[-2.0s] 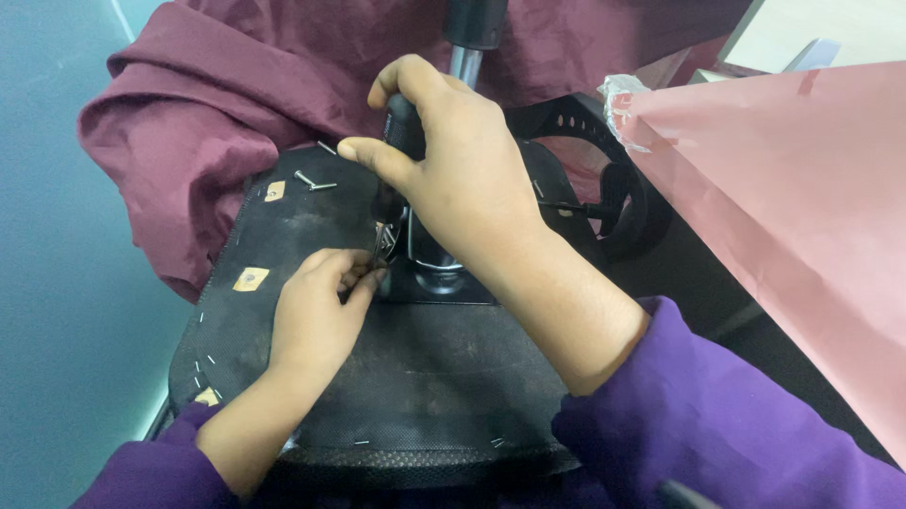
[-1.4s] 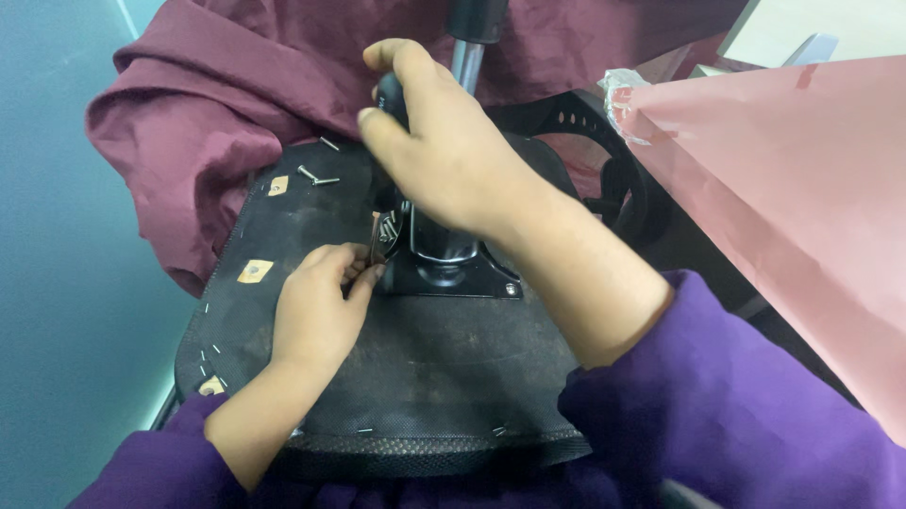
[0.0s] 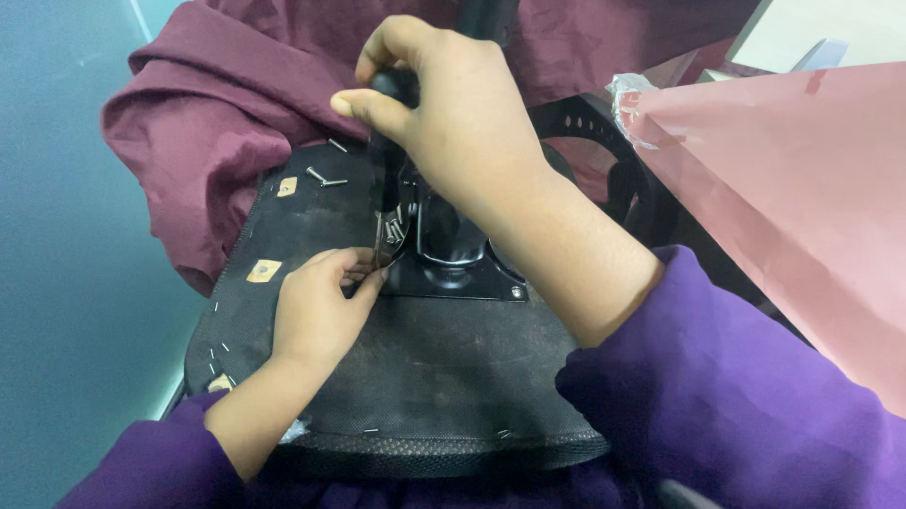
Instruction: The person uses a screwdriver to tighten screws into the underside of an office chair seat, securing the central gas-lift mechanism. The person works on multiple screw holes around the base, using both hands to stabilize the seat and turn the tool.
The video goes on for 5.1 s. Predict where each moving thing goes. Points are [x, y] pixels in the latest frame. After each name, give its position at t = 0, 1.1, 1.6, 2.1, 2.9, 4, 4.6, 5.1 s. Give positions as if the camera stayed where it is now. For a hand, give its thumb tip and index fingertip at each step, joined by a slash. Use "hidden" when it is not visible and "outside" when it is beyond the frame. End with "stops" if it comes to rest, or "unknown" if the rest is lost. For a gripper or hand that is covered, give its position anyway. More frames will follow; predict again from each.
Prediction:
black-handled screwdriver: [386, 167] [389, 174] [386, 185] [399, 171] [368, 212] [397, 184] [392, 183] [385, 187]
right hand: [344, 105]/[376, 79] [366, 98]/[384, 87] [356, 113]/[394, 83] [410, 138]/[395, 101] [314, 128]/[366, 103] [399, 143]/[433, 106] [356, 144]/[415, 126] [356, 165]/[383, 131]

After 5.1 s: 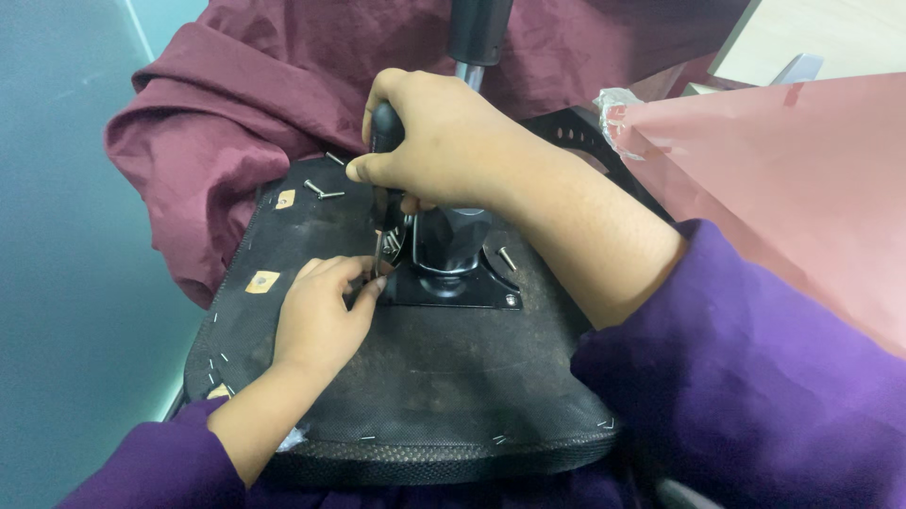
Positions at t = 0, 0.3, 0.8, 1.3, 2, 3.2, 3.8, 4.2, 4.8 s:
black-handled screwdriver: [384, 194] [387, 192] [387, 194] [386, 190] [407, 172] [404, 192] [396, 186] [391, 178] [383, 197]
left hand: [380, 283]/[382, 271] [382, 284]/[383, 273] [383, 282]/[380, 269] [382, 283]/[375, 269] [375, 291]/[365, 255] [380, 288]/[377, 269] [376, 285]/[373, 275] stops
right hand: [355, 173]/[380, 141] [356, 170]/[385, 140] [344, 168]/[378, 115] [340, 157]/[380, 116] [394, 141]/[420, 65] [378, 164]/[420, 110] [368, 155]/[393, 99] [378, 132]/[381, 108] [353, 126]/[413, 122]

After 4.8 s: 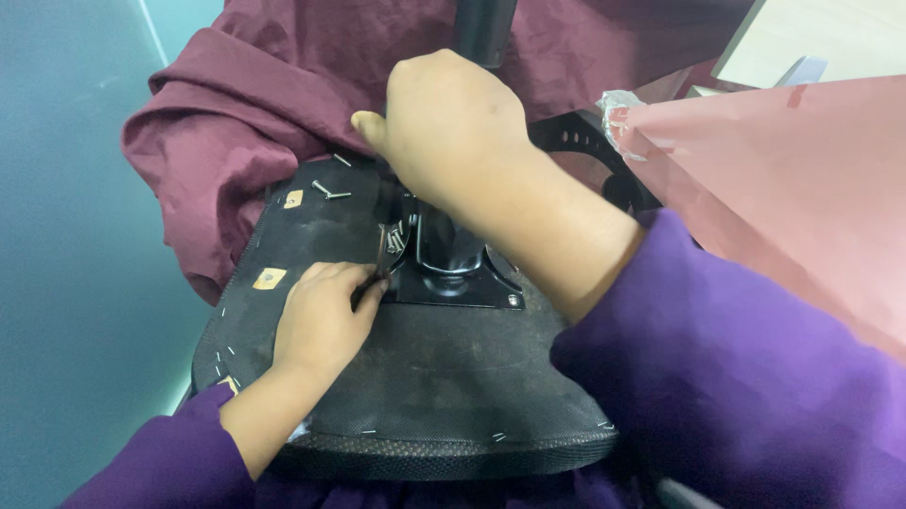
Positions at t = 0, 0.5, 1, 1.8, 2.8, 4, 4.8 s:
black-handled screwdriver: [389, 195] [406, 187] [395, 185] [381, 176] [403, 172] [383, 186] [388, 179]
right hand: [360, 125]/[419, 122] [414, 117]/[403, 100] [376, 130]/[389, 119] [354, 134]/[351, 77] [414, 108]/[422, 76] [364, 147]/[361, 97] [367, 141]/[380, 88]

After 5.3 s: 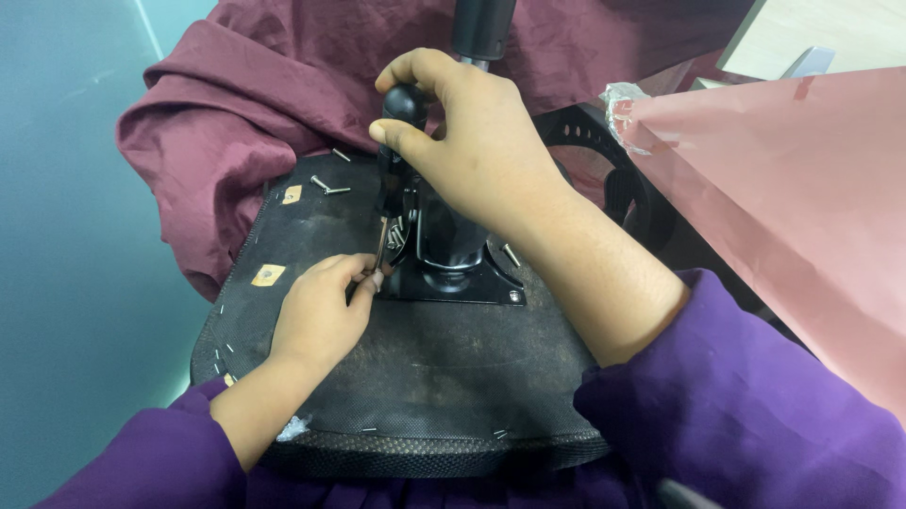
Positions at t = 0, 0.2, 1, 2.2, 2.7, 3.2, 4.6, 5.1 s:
black-handled screwdriver: [391, 177] [389, 177] [396, 184] [429, 200] [396, 185] [394, 181] [391, 197] [412, 188]
right hand: [375, 133]/[386, 85] [387, 132]/[383, 68] [366, 128]/[407, 98] [403, 161]/[422, 115] [406, 164]/[403, 107] [395, 146]/[381, 83] [361, 111]/[418, 103] [394, 105]/[398, 112]

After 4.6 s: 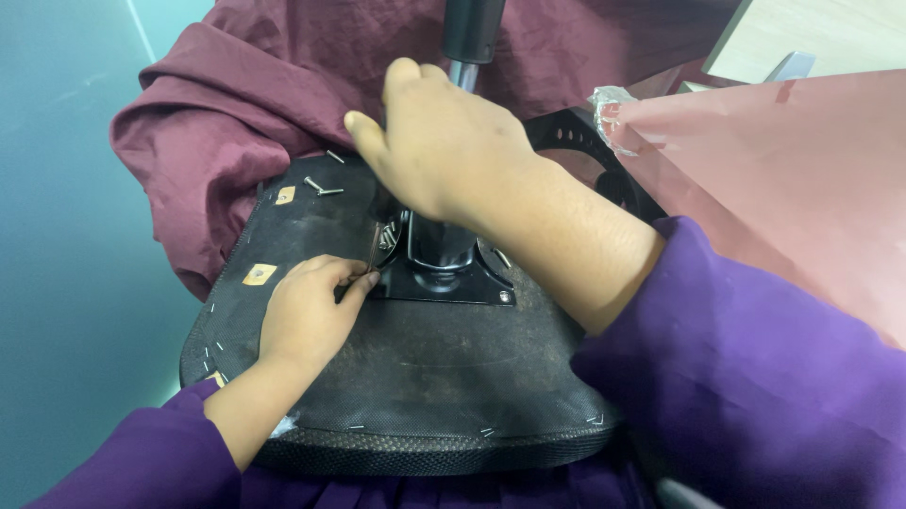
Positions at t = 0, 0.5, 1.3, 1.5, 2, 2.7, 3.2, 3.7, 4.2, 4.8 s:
black-handled screwdriver: [382, 199] [403, 190] [382, 210] [396, 208] [388, 198] [389, 214] [395, 207] [389, 198] [385, 188] [376, 190]
right hand: [351, 114]/[408, 106] [384, 108]/[388, 115] [380, 209]/[397, 169] [368, 189]/[424, 161] [421, 215]/[395, 163] [361, 207]/[415, 172] [393, 210]/[417, 149] [373, 207]/[392, 147] [404, 208]/[381, 165] [391, 199]/[368, 154]

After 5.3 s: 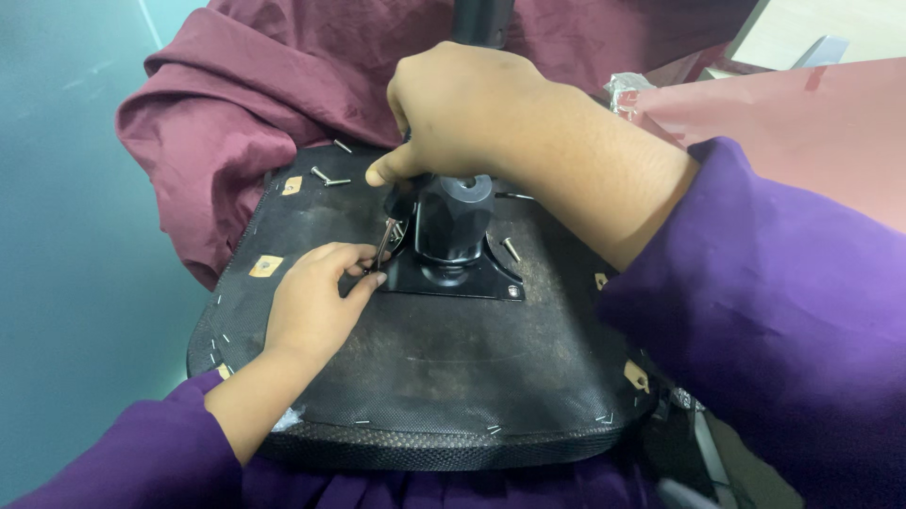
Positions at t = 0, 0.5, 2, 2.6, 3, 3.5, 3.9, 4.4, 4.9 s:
black-handled screwdriver: [402, 192] [391, 184] [397, 177] [374, 191] [375, 179] [378, 179] [393, 183] [398, 170] [380, 176]
left hand: [378, 278]/[371, 253] [381, 277]/[372, 257] [379, 275]/[375, 262] [378, 275]/[374, 264] [380, 276]/[376, 268] [385, 281]/[379, 272] [383, 282]/[379, 270] [378, 280]/[380, 272] [379, 281]/[378, 277]
right hand: [386, 189]/[428, 146] [421, 197]/[377, 166] [415, 175]/[409, 147] [328, 117]/[371, 110] [355, 111]/[352, 81] [370, 139]/[383, 61] [370, 136]/[405, 90] [400, 125]/[420, 69] [384, 144]/[382, 73]

